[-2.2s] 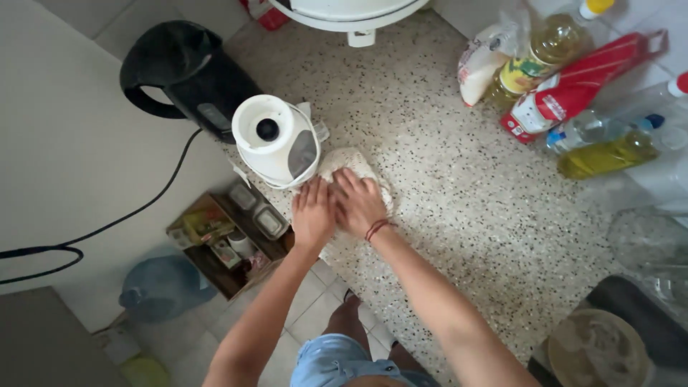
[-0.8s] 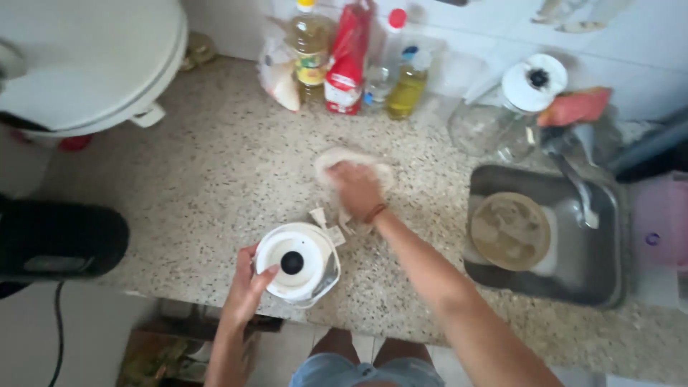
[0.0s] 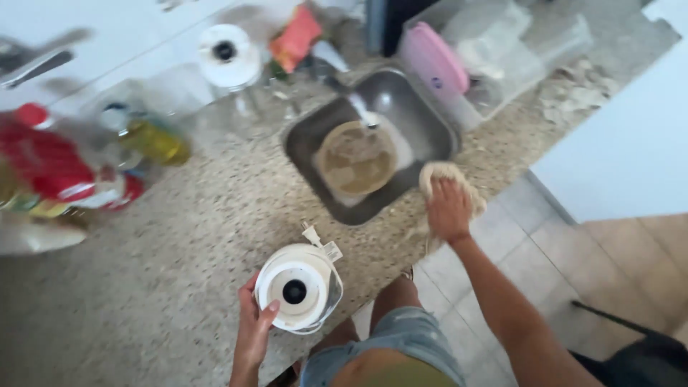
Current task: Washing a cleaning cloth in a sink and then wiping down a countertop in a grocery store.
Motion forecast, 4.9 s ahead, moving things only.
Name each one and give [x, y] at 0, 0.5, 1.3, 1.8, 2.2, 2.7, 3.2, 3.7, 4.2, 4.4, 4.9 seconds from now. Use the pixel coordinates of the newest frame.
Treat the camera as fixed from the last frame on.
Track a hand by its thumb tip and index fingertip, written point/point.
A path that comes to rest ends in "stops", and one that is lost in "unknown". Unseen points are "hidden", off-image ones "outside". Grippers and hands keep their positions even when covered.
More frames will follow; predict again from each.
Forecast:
off-white cleaning cloth: [449, 191] [481, 171] [604, 87] [629, 54] [580, 26] [570, 21] [598, 57] [600, 53] [550, 45] [521, 48] [538, 116]
white blender base: [299, 288] [401, 230] [486, 172] [506, 167] [529, 154] [602, 85] [569, 13] outside outside stops
left hand: [276, 300]/[258, 276] [395, 231]/[372, 216] [500, 172]/[463, 165] [526, 168]/[481, 156] [557, 151]/[512, 149] [654, 69]/[588, 84] outside/[568, 34] outside/[536, 12] [600, 39]/[579, 49] [600, 106]/[591, 110] [549, 168]/[544, 169]
right hand: [427, 200]/[432, 178] [471, 182]/[467, 164] [583, 96]/[595, 77] [607, 60]/[622, 45] [559, 34]/[559, 19] [563, 36]/[553, 30] [593, 73]/[595, 52] [597, 72]/[597, 51] [535, 67]/[534, 47] [511, 80]/[500, 62] [529, 146]/[523, 121]

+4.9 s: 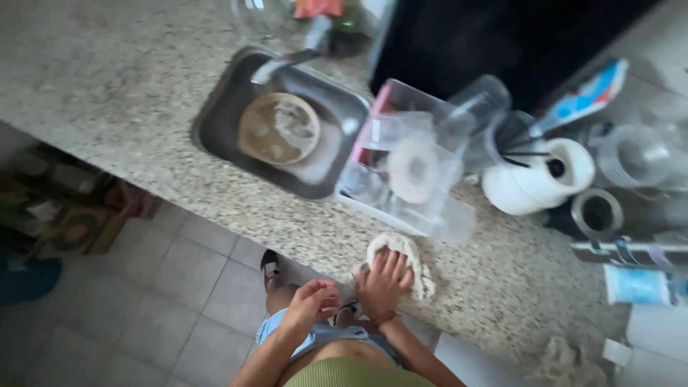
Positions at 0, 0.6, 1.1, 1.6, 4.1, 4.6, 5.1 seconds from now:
off-white cleaning cloth: [396, 261] [266, 165] [176, 164] [12, 95] [171, 14] [202, 73] outside
left hand: [333, 289]/[332, 286] [158, 248]/[163, 247] [101, 253]/[106, 250] [12, 224]/[22, 224] unknown
right hand: [360, 268]/[382, 249] [271, 176]/[265, 154] [137, 192]/[120, 180] outside [142, 13]/outside [171, 58]/[176, 44] outside

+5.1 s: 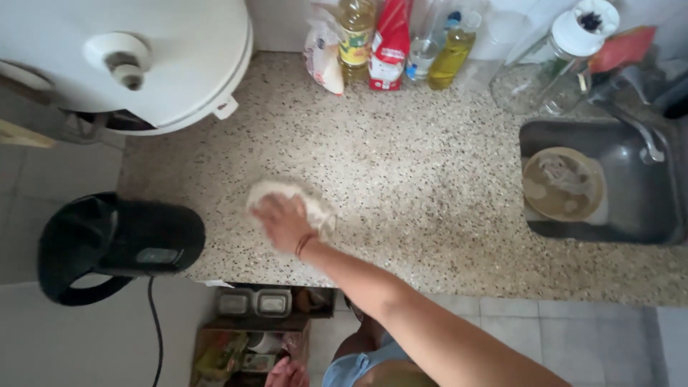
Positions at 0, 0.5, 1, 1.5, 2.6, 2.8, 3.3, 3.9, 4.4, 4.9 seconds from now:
off-white cleaning cloth: [290, 206] [521, 182] [362, 252] [607, 264] [669, 255] stops
white and red sugar bag: [324, 56] [324, 56] [324, 56] [324, 56] [318, 50] [315, 52] [312, 196] [381, 240] [621, 319] outside
yellow-capped cooking oil bottle: [355, 38] [355, 38] [355, 38] [355, 38] [355, 38] [355, 38] [350, 29] [416, 193] outside outside
left hand: [286, 358]/[287, 357] [278, 341]/[282, 333] [322, 277]/[324, 273] [399, 261]/[401, 258] [329, 48]/[302, 28] [307, 54]/[309, 43] [316, 202]/[316, 193] [380, 261]/[386, 252] [595, 325]/[611, 318] outside
right hand: [268, 219]/[250, 209] [497, 180]/[506, 154] [353, 268]/[346, 268] [608, 282]/[593, 260] [494, 255]/[492, 250] [440, 200]/[438, 199] outside [456, 188]/[465, 176] outside outside

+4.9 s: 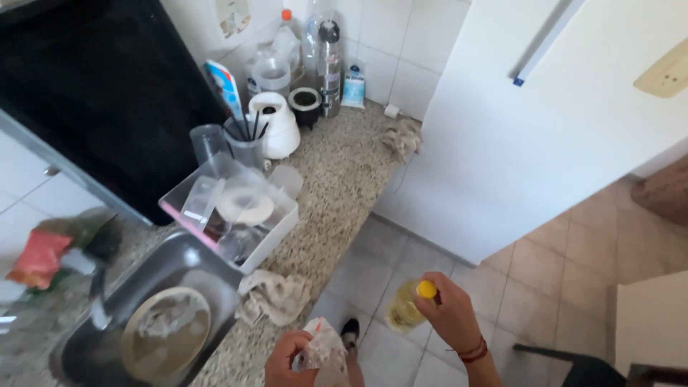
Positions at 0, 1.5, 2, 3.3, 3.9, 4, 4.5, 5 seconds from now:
white and red sugar bag: [326, 349] [344, 166] [287, 162] stops
yellow-capped cooking oil bottle: [410, 304] [313, 99] [313, 99] [321, 101] [319, 111] [317, 109] [308, 121] [308, 121]
black mate cup with pale rim: [304, 105] [304, 105] [304, 105] [321, 110] [353, 149] [352, 153] stops
left hand: [326, 346]/[316, 357] [339, 160]/[331, 162] [309, 132]/[279, 137] [338, 103]/[308, 92] [330, 109]/[309, 96] [327, 106]/[307, 94] [334, 132]/[302, 124] [288, 266]/[270, 266]
right hand: [418, 294]/[421, 283] [349, 109]/[342, 93] [408, 137]/[403, 134] [333, 119]/[305, 106] [368, 154]/[340, 135] [365, 157]/[341, 140] [363, 173]/[342, 137] [370, 202]/[360, 202]

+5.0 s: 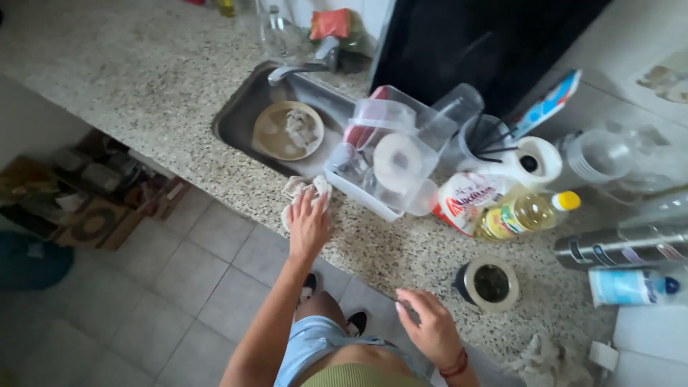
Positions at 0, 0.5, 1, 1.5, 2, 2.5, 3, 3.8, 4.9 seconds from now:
off-white cleaning cloth: [304, 200] [271, 188] [153, 121] [156, 106] [158, 109] [160, 108] [158, 110] [156, 115] [177, 29]
left hand: [329, 215]/[328, 197] [252, 218]/[263, 194] [151, 124]/[146, 113] [157, 102]/[145, 99] [164, 114]/[158, 107] [166, 112]/[158, 103] [165, 110]/[159, 103] [170, 117]/[167, 107] [168, 30]/[169, 12]
right hand: [402, 306]/[400, 293] [332, 236]/[329, 229] [325, 170]/[353, 156] [343, 173]/[370, 164] [336, 176]/[361, 170] [316, 182]/[339, 178] [306, 173]/[318, 168] [293, 164]/[299, 157] [276, 148]/[282, 142]

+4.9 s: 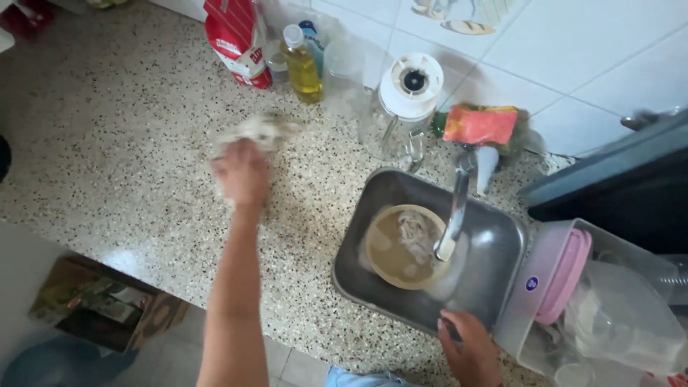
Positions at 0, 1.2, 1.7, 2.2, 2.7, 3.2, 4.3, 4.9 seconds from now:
off-white cleaning cloth: [253, 140] [204, 163] stops
red and white food package: [239, 41] [333, 302] outside outside hidden hidden hidden hidden
red-capped clear bottle and small oil bottle: [296, 65] [296, 65] [296, 65] [296, 65] [296, 65] [296, 58] [246, 215] [259, 251]
small blue-capped clear bottle: [311, 43] [311, 43] [311, 43] [311, 43] [311, 43] [311, 43] [289, 36] [345, 226]
left hand: [254, 160]/[251, 134] [334, 294]/[350, 292] outside outside [297, 311]/[291, 287] [307, 90]/[275, 43] [257, 219]/[241, 200] [267, 276]/[259, 255]
right hand: [440, 325]/[442, 311] outside outside outside [452, 367]/[458, 355] [349, 293]/[356, 270] [305, 22]/[301, 0] [368, 229]/[362, 228]

